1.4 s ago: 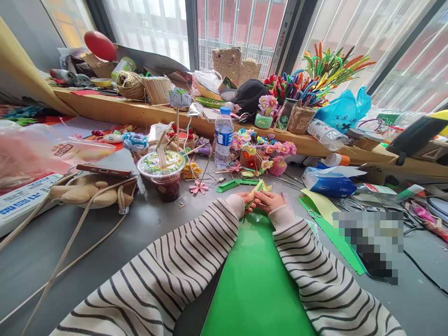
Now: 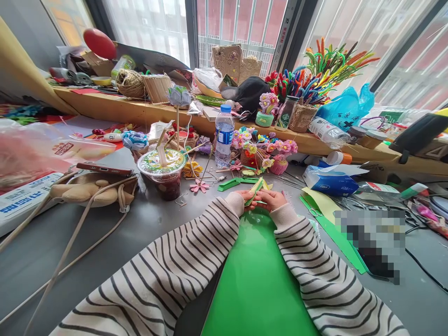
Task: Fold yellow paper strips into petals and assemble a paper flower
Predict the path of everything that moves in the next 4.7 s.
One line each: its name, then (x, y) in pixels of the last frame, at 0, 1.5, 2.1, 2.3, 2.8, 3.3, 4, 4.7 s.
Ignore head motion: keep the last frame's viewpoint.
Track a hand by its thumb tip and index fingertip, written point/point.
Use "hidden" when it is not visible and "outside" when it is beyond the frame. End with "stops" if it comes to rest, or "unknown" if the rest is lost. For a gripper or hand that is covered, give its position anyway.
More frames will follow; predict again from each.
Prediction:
bundle of folded yellow and green paper strips: (255, 191) (254, 191) (255, 192) (256, 192) (248, 182) (251, 181) (256, 185) (266, 197)
left hand: (254, 194)/(256, 194) (253, 194)/(256, 195) (256, 195)/(259, 197) (256, 195)/(259, 197) (248, 186)/(247, 187) (252, 185)/(251, 186) (256, 188)/(255, 193) (261, 202)/(255, 200)

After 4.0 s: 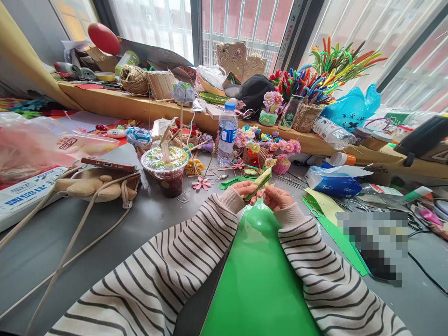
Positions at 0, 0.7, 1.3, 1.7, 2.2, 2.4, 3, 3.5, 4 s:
bundle of folded yellow and green paper strips: (258, 184) (269, 196) (269, 209) (263, 193) (261, 191) (259, 186) (258, 181) (256, 176) (259, 176)
left hand: (259, 187)/(258, 192) (264, 201)/(257, 198) (261, 214)/(261, 211) (259, 200)/(257, 200) (258, 192)/(259, 190) (257, 190)/(257, 187) (257, 186)/(257, 185) (254, 182)/(255, 181) (259, 182)/(257, 181)
right hand: (265, 188)/(264, 192) (258, 196)/(261, 197) (261, 196)/(262, 200) (266, 185)/(267, 189) (265, 185)/(265, 188) (263, 187)/(262, 190) (262, 190)/(260, 190) (263, 187)/(261, 188) (265, 186)/(264, 186)

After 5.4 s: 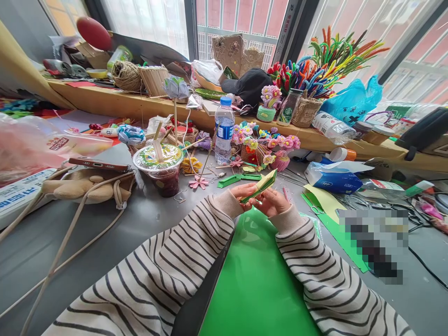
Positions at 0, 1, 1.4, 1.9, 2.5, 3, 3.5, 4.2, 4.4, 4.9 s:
bundle of folded yellow and green paper strips: (260, 186) (264, 177) (261, 180) (261, 183) (262, 187) (263, 192) (263, 182) (261, 184) stops
left hand: (258, 188)/(265, 186) (263, 190)/(263, 186) (263, 191)/(264, 190) (263, 189)/(265, 192) (260, 191)/(265, 198) (262, 197)/(266, 204) (264, 195)/(263, 192) (264, 191)/(267, 193) (262, 189)/(262, 191) (258, 188)/(262, 195)
right hand: (264, 191)/(258, 190) (264, 184)/(261, 180) (264, 184)/(263, 183) (266, 182)/(262, 184) (269, 186)/(263, 191) (268, 189)/(257, 189) (262, 186)/(258, 183) (266, 184)/(259, 182) (265, 184)/(261, 181) (268, 186)/(256, 183)

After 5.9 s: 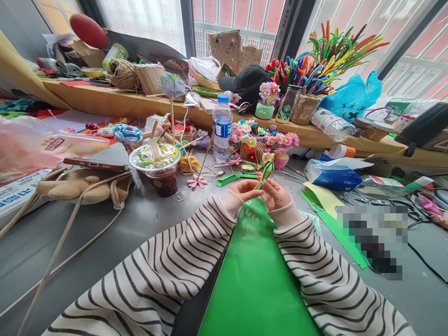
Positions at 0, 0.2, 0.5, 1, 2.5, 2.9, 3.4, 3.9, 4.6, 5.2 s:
bundle of folded yellow and green paper strips: (263, 178) (262, 178) (261, 178) (261, 182) (264, 184) (263, 180) (261, 182) (263, 187) (264, 194) (262, 180)
left hand: (264, 193)/(262, 186) (265, 196)/(261, 188) (263, 192)/(264, 188) (264, 193)/(267, 188) (262, 192)/(269, 193) (263, 192)/(266, 192) (261, 191)/(266, 193) (259, 193)/(266, 200) (261, 202)/(266, 211) (264, 194)/(267, 194)
right hand: (263, 182)/(261, 179) (261, 183)/(261, 180) (264, 181)/(261, 178) (266, 179)/(262, 179) (268, 182)/(261, 180) (263, 182)/(261, 184) (268, 181)/(264, 182) (269, 184)/(253, 178) (265, 190)/(257, 194) (262, 183)/(260, 184)

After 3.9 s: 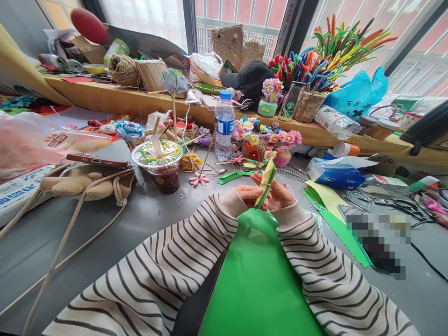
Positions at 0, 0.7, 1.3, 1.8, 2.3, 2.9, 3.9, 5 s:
bundle of folded yellow and green paper strips: (265, 185) (267, 192) (265, 178) (265, 182) (265, 184) (265, 186) (266, 176) (264, 180)
left hand: (262, 191)/(269, 198) (264, 199)/(269, 209) (267, 192)/(269, 192) (267, 192)/(272, 192) (266, 195)/(272, 197) (263, 195)/(272, 199) (268, 193)/(269, 187) (269, 192)/(266, 200)
right hand: (272, 182)/(255, 176) (268, 188)/(259, 191) (265, 181)/(262, 182) (269, 180)/(262, 181) (271, 182)/(256, 176) (271, 182)/(252, 177) (269, 178)/(260, 179) (267, 181)/(266, 187)

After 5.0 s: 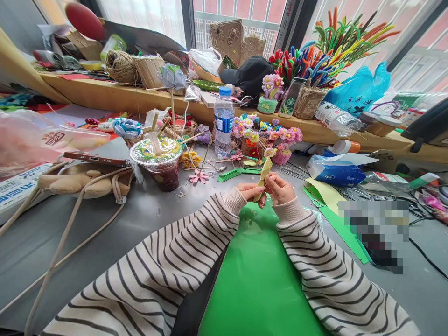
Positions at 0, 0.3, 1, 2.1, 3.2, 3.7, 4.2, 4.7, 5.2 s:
bundle of folded yellow and green paper strips: (263, 177) (261, 175) (257, 171) (245, 176) (248, 173) stops
left hand: (268, 189)/(266, 197) (259, 178)/(259, 181) (247, 166)/(243, 177) (250, 175)/(237, 164) (253, 178)/(251, 169) (259, 184)/(256, 180) (258, 188)/(256, 182) (260, 187)/(258, 180) (255, 177)/(254, 173)
right hand: (266, 178)/(266, 185) (274, 171)/(271, 168) (274, 173)/(267, 171) (258, 187)/(254, 181) (256, 190)/(249, 182) (260, 186)/(254, 179) (258, 186)/(254, 179) (259, 185)/(255, 177) (257, 186)/(250, 181)

